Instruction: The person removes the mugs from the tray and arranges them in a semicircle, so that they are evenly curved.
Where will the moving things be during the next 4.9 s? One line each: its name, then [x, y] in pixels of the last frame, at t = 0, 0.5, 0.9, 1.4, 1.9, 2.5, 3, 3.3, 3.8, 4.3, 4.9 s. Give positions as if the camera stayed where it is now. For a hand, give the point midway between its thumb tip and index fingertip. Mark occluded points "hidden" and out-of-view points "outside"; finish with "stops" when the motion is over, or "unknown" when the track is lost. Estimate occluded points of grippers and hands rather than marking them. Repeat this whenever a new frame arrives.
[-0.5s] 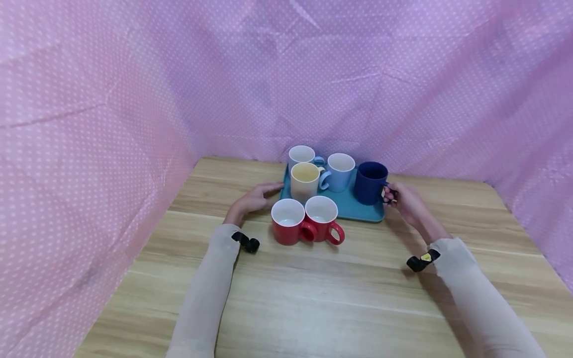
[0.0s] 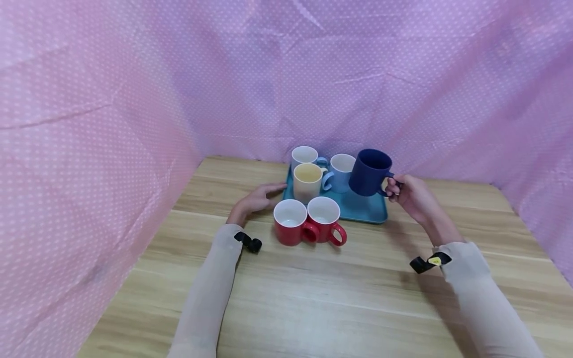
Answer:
dark navy blue mug: [370, 172] [345, 177] [316, 200] [291, 226] [286, 240] [284, 245] [283, 247] stops
right hand: [395, 182] [377, 188] [350, 207] [328, 230] [318, 241] [311, 246] [309, 248] [308, 249] stops

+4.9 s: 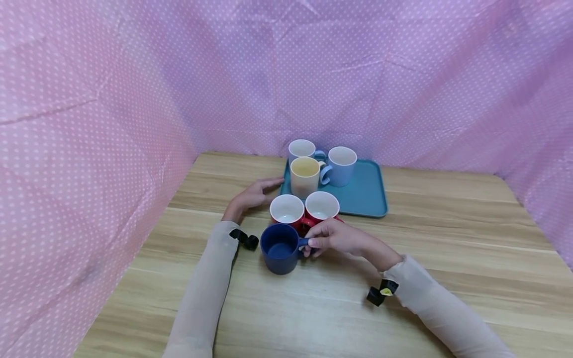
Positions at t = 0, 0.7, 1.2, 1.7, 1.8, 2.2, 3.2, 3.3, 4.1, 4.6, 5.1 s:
right hand: [303, 249] [302, 248] [303, 246] [317, 228] [321, 225] [331, 219] [333, 174] [332, 175] [332, 178] [343, 186] [354, 189]

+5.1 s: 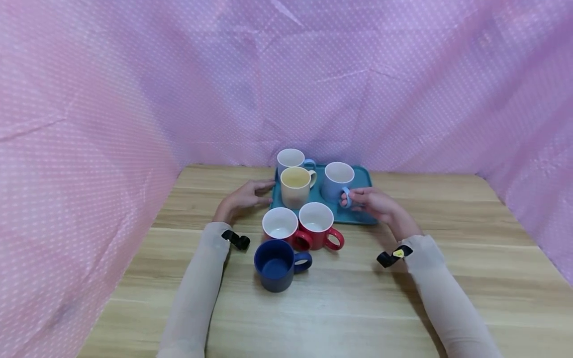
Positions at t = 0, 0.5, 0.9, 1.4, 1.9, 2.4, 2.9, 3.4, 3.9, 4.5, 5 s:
light blue mug with white interior: [338, 181] [339, 182] [339, 182] [340, 182] [343, 183] [350, 182] [349, 191] [353, 200] [352, 211] [348, 211] [350, 216]
right hand: [344, 198] [347, 197] [347, 196] [348, 195] [355, 192] [372, 191] [382, 198] [385, 205] [381, 213] [379, 215] [382, 222]

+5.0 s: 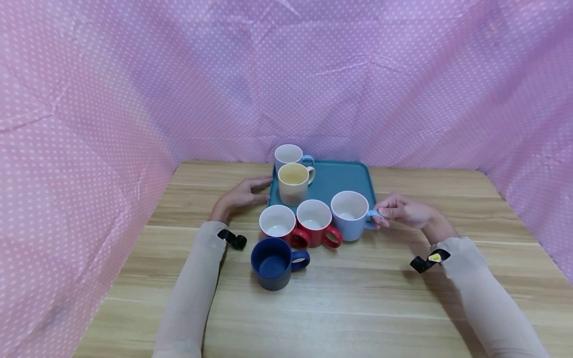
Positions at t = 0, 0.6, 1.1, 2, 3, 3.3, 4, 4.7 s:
light blue mug with white interior: [349, 215] [350, 224] [355, 227] [349, 227] stops
right hand: [382, 220] [382, 229] [382, 238] [369, 252] [358, 253] [358, 253] [371, 229] [333, 172]

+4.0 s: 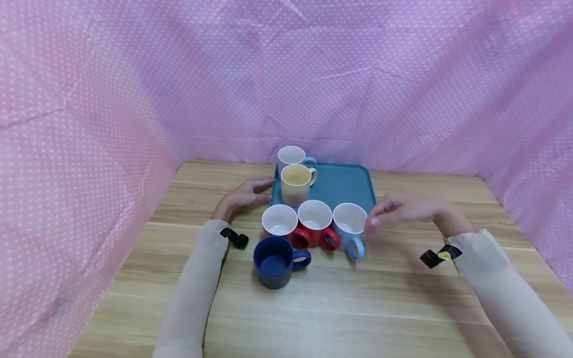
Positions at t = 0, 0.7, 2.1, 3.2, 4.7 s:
pale yellow mug: [295, 184] [295, 184] [301, 188] [322, 185] [385, 211]
right hand: [372, 229] [335, 173] [322, 189] [343, 191] [413, 219]

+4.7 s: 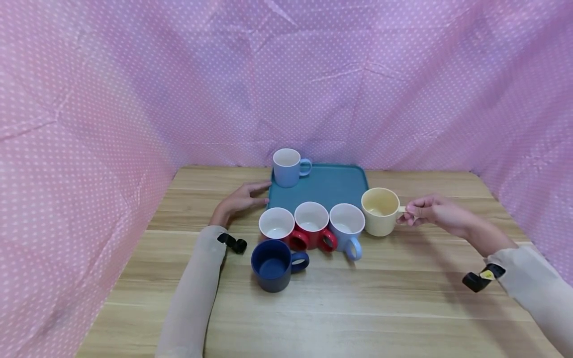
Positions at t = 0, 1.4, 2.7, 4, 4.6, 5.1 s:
pale yellow mug: [380, 211] [382, 234] [381, 239] stops
right hand: [408, 217] [411, 250] [391, 271] [393, 207] [340, 170] [314, 160]

